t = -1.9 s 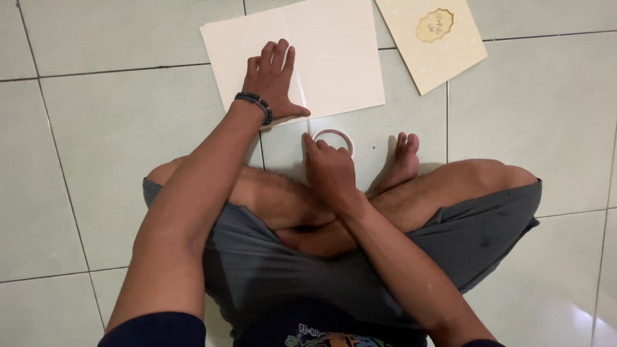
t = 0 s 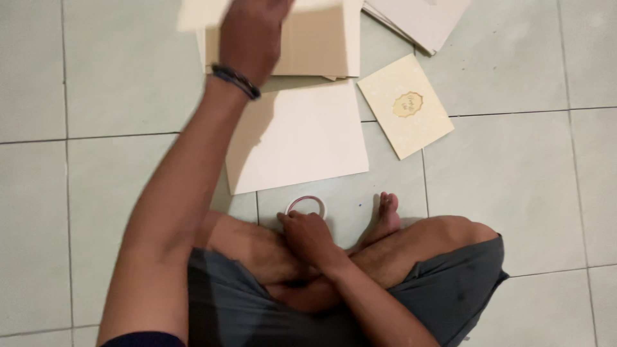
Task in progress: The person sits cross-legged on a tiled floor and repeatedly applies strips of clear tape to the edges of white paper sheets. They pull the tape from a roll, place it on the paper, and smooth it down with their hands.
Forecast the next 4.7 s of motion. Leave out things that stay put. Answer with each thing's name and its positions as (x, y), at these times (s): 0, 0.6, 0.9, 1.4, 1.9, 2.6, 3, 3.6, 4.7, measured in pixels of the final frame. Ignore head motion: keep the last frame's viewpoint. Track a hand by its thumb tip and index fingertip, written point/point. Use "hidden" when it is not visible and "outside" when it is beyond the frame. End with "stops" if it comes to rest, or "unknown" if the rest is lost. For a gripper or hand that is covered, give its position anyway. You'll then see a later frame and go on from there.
roll of tape: (307, 213) (301, 177) (311, 170) (304, 177) (320, 195) stops
right hand: (287, 228)/(280, 217) (306, 194)/(306, 164) (313, 185)/(315, 160) (307, 186)/(308, 162) (307, 197)/(300, 180) (304, 205)/(301, 184) (305, 206)/(301, 184) (304, 206)/(299, 184) (308, 212)/(299, 184)

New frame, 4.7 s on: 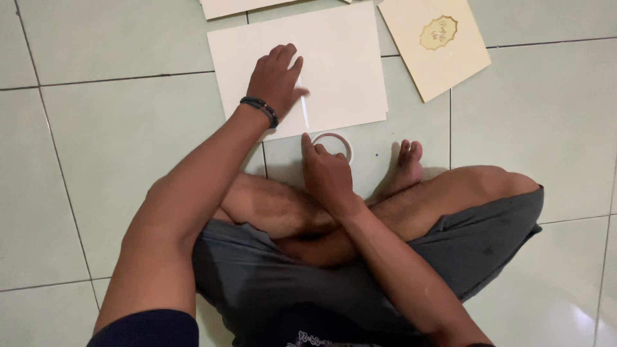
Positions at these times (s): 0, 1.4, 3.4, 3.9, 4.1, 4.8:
roll of tape: (332, 150) (326, 152) (366, 61) (383, 9) outside hidden
white paper sheet: (299, 72) (293, 67) hidden outside outside outside
white paper sheet: hidden hidden hidden outside outside (343, 109)
left hand: (303, 91)/(298, 61) (308, 121)/(291, 61) unknown
right hand: (320, 164)/(309, 134) (312, 159)/(301, 140) (374, 46)/(365, 21) outside outside (406, 77)/(412, 78)

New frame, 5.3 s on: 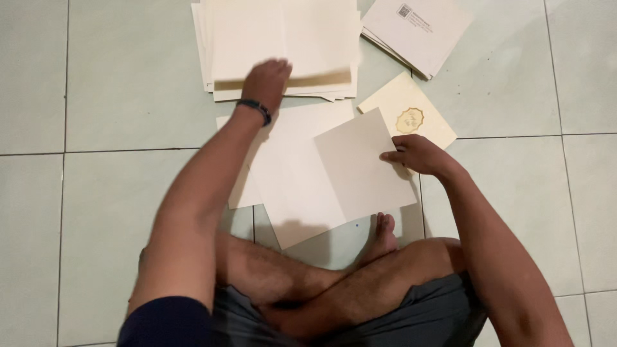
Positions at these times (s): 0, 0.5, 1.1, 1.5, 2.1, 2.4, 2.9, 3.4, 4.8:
roll of tape: hidden hidden (351, 191) (325, 187) (326, 183) (334, 173) (340, 172) (336, 173) (323, 177)
white paper sheet: (282, 37) (268, 86) stops
white paper sheet: (331, 177) (315, 156) (293, 151) stops
left hand: (286, 74)/(291, 66) (277, 133)/(282, 118) (297, 174)/(275, 133) (294, 176)/(277, 134) (312, 170)/(314, 160) (313, 173)/(315, 160) (319, 180)/(324, 167) (315, 173)/(320, 164) (311, 169)/(313, 163)
right hand: (384, 158)/(393, 160) (381, 141)/(382, 142) (347, 203)/(354, 175) (325, 204)/(320, 182) (323, 201)/(317, 180) (327, 196)/(319, 180) (334, 194)/(330, 186) (325, 192)/(321, 182) (321, 196)/(319, 179)

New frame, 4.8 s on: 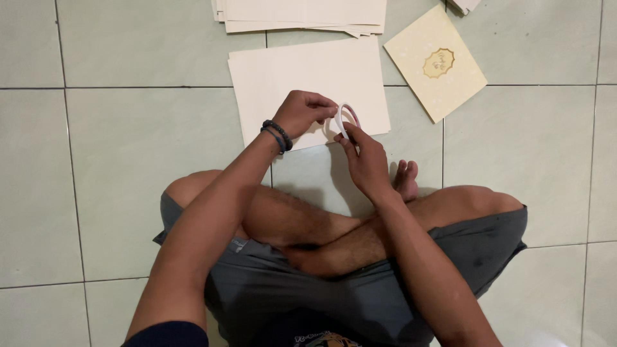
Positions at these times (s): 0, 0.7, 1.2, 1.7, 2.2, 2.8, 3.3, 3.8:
roll of tape: (348, 123) (352, 160) stops
left hand: (335, 114)/(337, 108) (296, 47)/(302, 50) (298, 51)/(303, 54) (298, 51)/(303, 53) (304, 50)/(303, 46) (319, 103)/(305, 53) (318, 106)/(308, 90) (326, 132)/(310, 74)
right hand: (347, 142)/(344, 125) (339, 167)/(335, 148) (341, 174)/(330, 152) (342, 176)/(329, 153) (341, 175)/(329, 153) (341, 174)/(329, 152) (341, 174)/(328, 151) (340, 171)/(329, 147)

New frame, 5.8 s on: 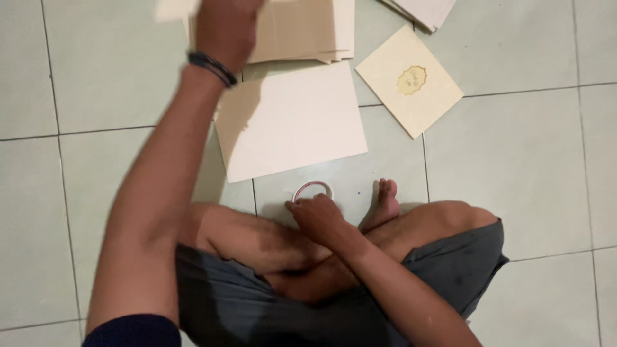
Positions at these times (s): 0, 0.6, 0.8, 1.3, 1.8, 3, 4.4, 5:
roll of tape: (313, 199) (289, 167) (302, 156) (295, 159) (301, 166) (320, 183) stops
white paper sheet: (265, 12) (237, 53) stops
left hand: (263, 12)/outside (293, 119)/(295, 117) (291, 135)/(295, 132) (287, 143)/(287, 135) (287, 130)/(288, 126) (272, 77)/(275, 81) (290, 118)/(275, 81) (290, 127)/(275, 80)
right hand: (302, 216)/(289, 206) (302, 176)/(294, 148) (302, 170)/(303, 141) (297, 175)/(292, 146) (303, 172)/(301, 148) (306, 189)/(299, 167) (310, 195)/(299, 170) (310, 194)/(299, 170)

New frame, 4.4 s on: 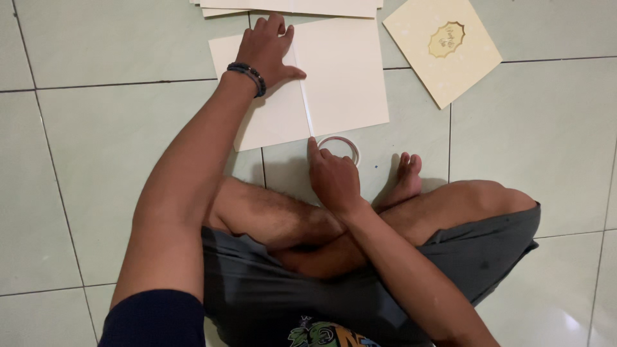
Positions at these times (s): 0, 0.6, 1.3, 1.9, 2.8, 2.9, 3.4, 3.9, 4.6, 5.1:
roll of tape: (338, 154) (337, 152) (335, 157) (334, 160) (314, 173) (313, 171) (313, 172) (314, 171) (312, 165) (342, 141)
white paper sheet: (300, 82) (300, 82) (300, 82) (302, 79) (301, 84) (301, 82) (301, 41) outside outside outside
left hand: (305, 77)/(289, 31) (304, 88)/(288, 29) (309, 126)/(297, 66) (311, 134)/(298, 64) (311, 139)/(305, 90) (309, 142)/(307, 96) (266, 45)/(275, 51) outside (285, 62)/(283, 30) (297, 77)/(291, 54)
right hand: (325, 166)/(314, 138) (324, 165)/(313, 138) (323, 168)/(312, 140) (321, 169)/(314, 166) (299, 191)/(292, 182) (299, 194)/(292, 184) (302, 190)/(296, 192) (301, 194)/(294, 190) (301, 176)/(286, 161) (349, 155)/(354, 124)

